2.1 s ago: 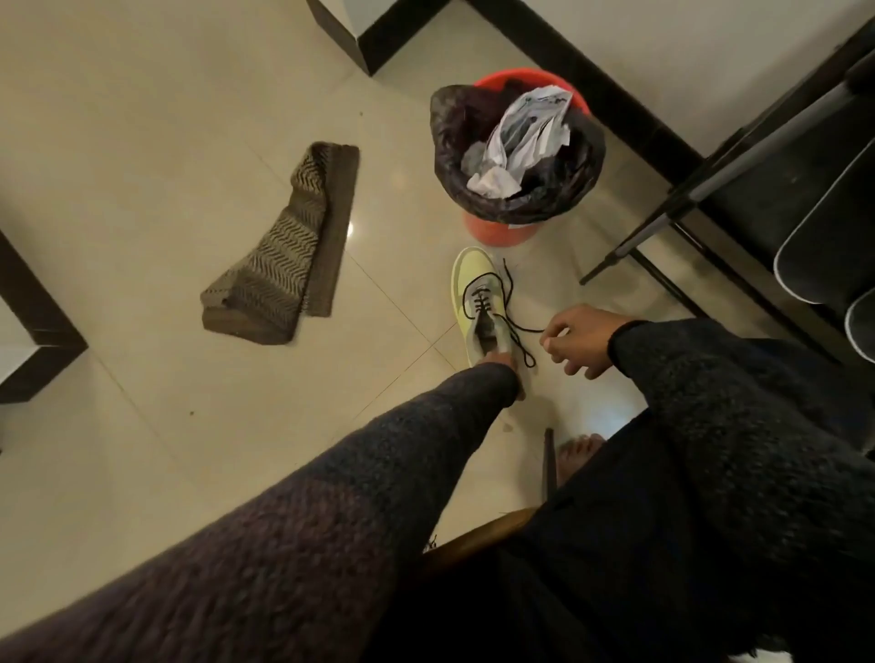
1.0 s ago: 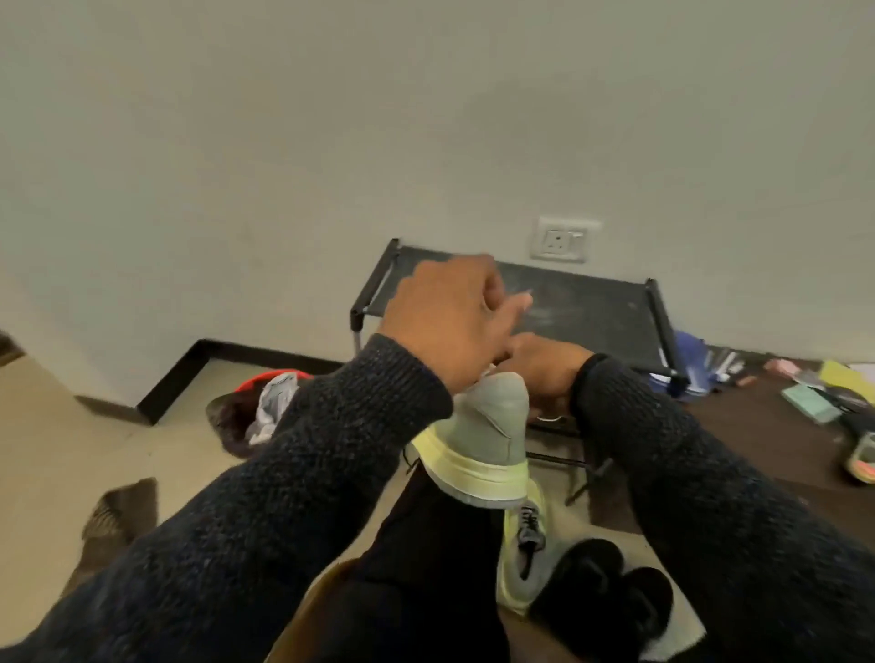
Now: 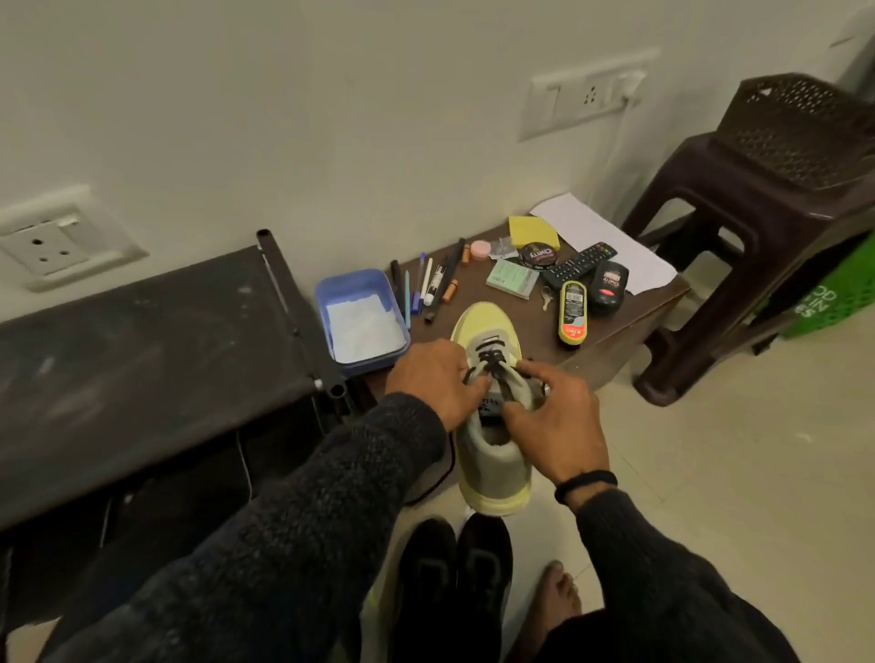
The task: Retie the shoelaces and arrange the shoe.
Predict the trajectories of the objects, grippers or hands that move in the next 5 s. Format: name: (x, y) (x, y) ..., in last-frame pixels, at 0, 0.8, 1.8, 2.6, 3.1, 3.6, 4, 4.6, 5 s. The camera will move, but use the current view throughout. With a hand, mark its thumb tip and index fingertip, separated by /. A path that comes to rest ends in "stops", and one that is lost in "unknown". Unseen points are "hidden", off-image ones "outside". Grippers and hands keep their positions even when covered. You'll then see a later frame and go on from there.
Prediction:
yellow and grey sneaker: (491, 407) (485, 371) (479, 369) (477, 365) (481, 381) (483, 384) (478, 375) stops
left hand: (494, 373)/(459, 385) (491, 345)/(474, 333) (488, 341)/(464, 340) (465, 324)/(475, 325) (477, 334)/(485, 337) (476, 345)/(481, 342) (475, 330)/(479, 331) stops
right hand: (508, 402)/(515, 360) (488, 350)/(516, 332) (494, 343)/(498, 344) (495, 329)/(497, 334) (502, 349)/(493, 345) (503, 344)/(499, 347) (503, 339)/(498, 340) stops

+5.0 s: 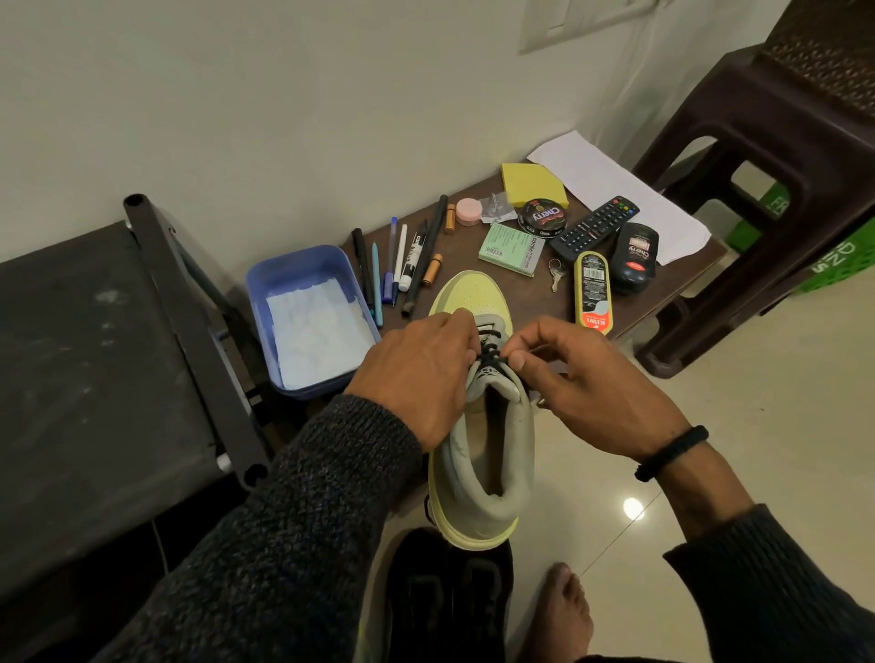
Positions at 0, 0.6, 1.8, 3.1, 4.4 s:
yellow and grey sneaker: (480, 407) (481, 407) (483, 410) (483, 409) (479, 387)
left hand: (475, 348)/(473, 344) (471, 343)/(474, 329) (477, 356)/(477, 332) (485, 398)/(440, 406) (439, 329)/(444, 326)
right hand: (514, 352)/(502, 356) (502, 351)/(490, 351) (500, 348)/(496, 349) (481, 400)/(478, 327) (545, 342)/(539, 398)

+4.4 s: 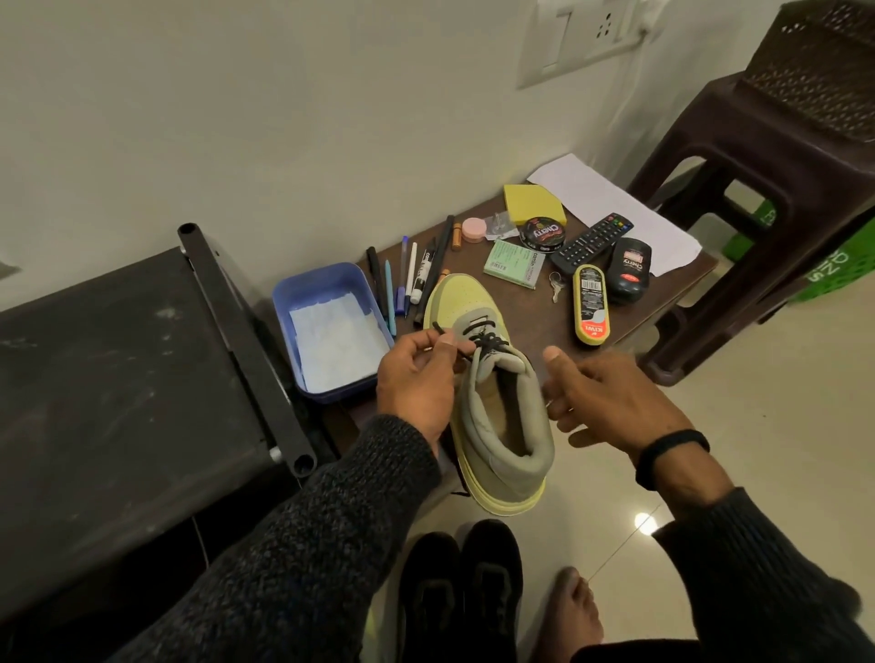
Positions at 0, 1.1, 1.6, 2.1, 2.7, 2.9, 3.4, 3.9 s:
left hand: (449, 336)/(453, 333) (436, 338)/(447, 334) (426, 298)/(438, 299) outside unknown
right hand: (545, 346)/(541, 398) (555, 333)/(558, 316) (612, 315)/(620, 312) (802, 1)/outside unknown

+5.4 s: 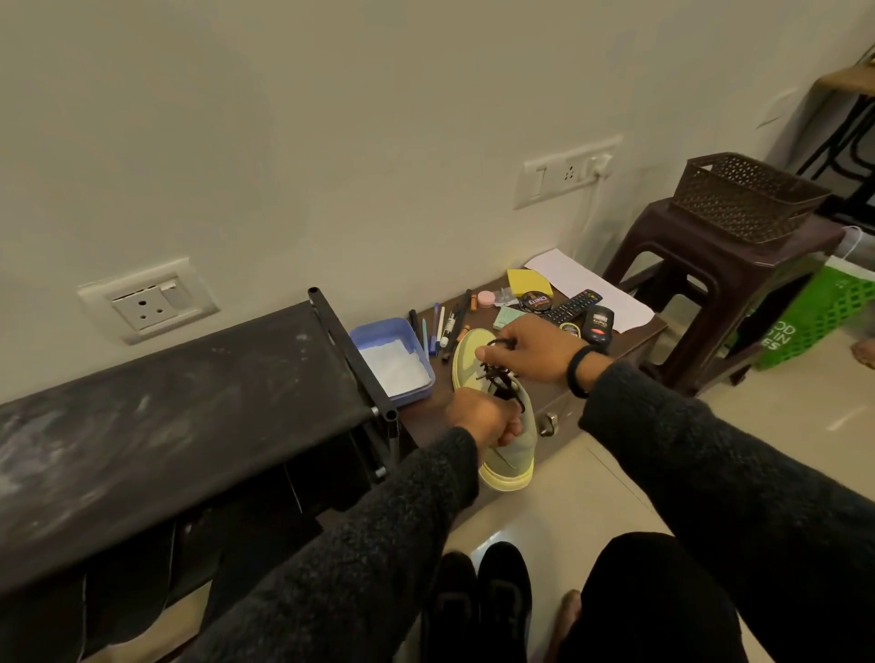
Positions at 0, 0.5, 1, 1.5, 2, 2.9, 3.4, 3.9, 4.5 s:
left hand: (515, 409)/(514, 420) (505, 401)/(500, 404) (501, 396)/(505, 400) (494, 381)/(496, 379) (499, 397)/(496, 395) (500, 410)/(508, 393) (496, 388)/(489, 378) (502, 390)/(497, 391) (496, 385)/(487, 369)
right hand: (478, 350)/(510, 366) (517, 390)/(524, 414) (501, 399)/(510, 398) (498, 415)/(499, 401) (513, 411)/(508, 410) (507, 396)/(530, 367) (507, 397)/(514, 394) (504, 390)/(499, 401) (503, 387)/(505, 345)

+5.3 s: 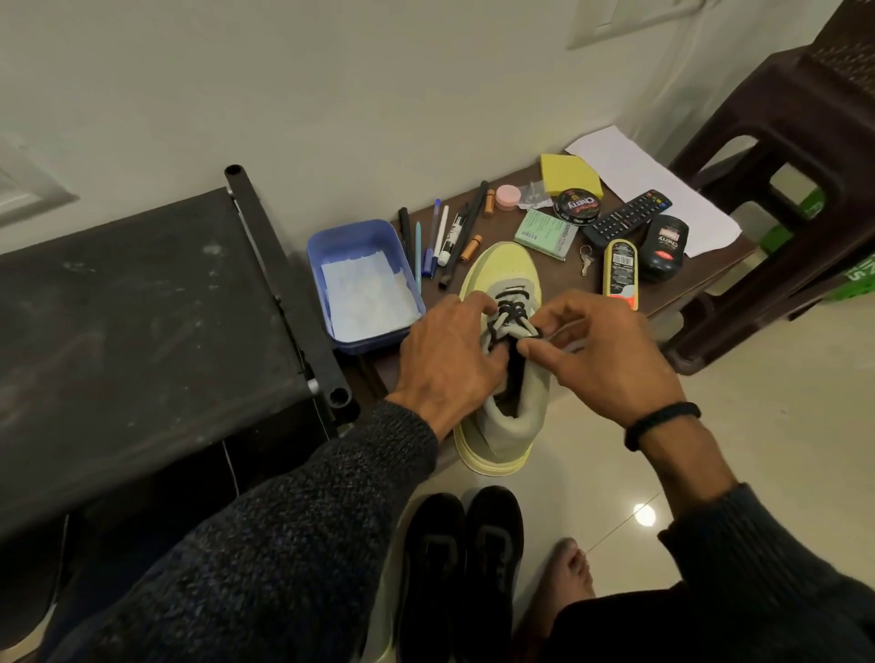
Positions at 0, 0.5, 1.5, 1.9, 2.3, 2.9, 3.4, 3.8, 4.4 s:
yellow and grey sneaker: (503, 358) (500, 360) (505, 358) (507, 358) (508, 354) (509, 479) outside (239, 647) (285, 599)
left hand: (517, 340)/(497, 293) (505, 343)/(498, 297) (501, 332)/(495, 305) (501, 333)/(495, 306) (496, 344)/(491, 308) outside/(518, 559) outside outside outside
right hand: (520, 344)/(532, 326) (508, 337)/(530, 315) (499, 386)/(498, 397) (490, 387)/(481, 378) (482, 433)/(501, 418) (533, 628)/(521, 593) outside outside (361, 654)/(373, 631)

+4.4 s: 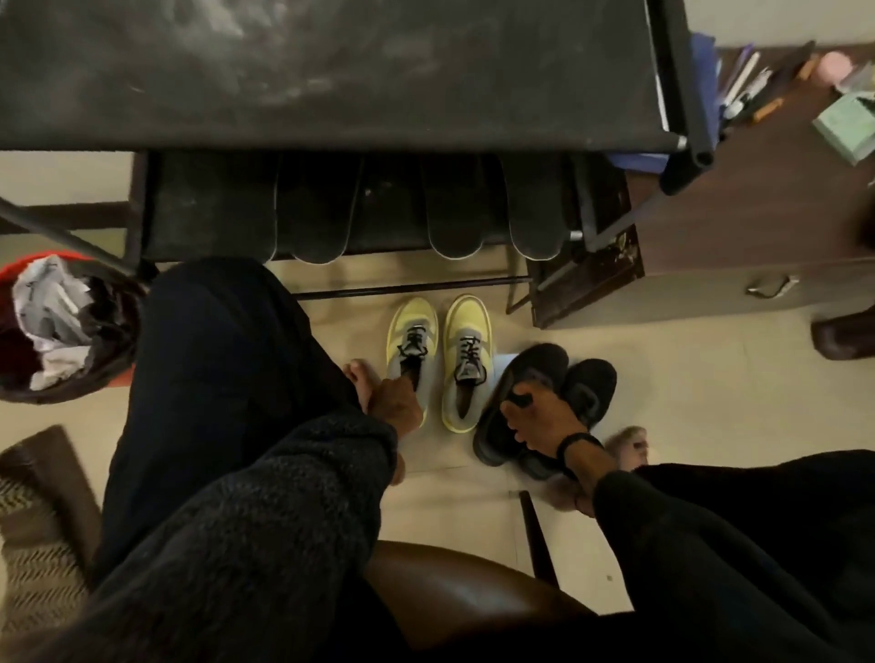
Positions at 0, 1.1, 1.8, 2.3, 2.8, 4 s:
black sneaker: (517, 403) (512, 407) (508, 396) (512, 352) (580, 226) (471, 14)
black sneaker: (580, 403) (571, 413) (586, 420) (641, 411) (848, 268) outside
left hand: (412, 389)/(400, 374) (493, 496)/(500, 449) (534, 408)/(533, 404) (562, 503)/(582, 445) unknown
right hand: (502, 402)/(509, 394) (537, 468)/(530, 462) (596, 420)/(615, 410) (715, 575)/(728, 466) unknown

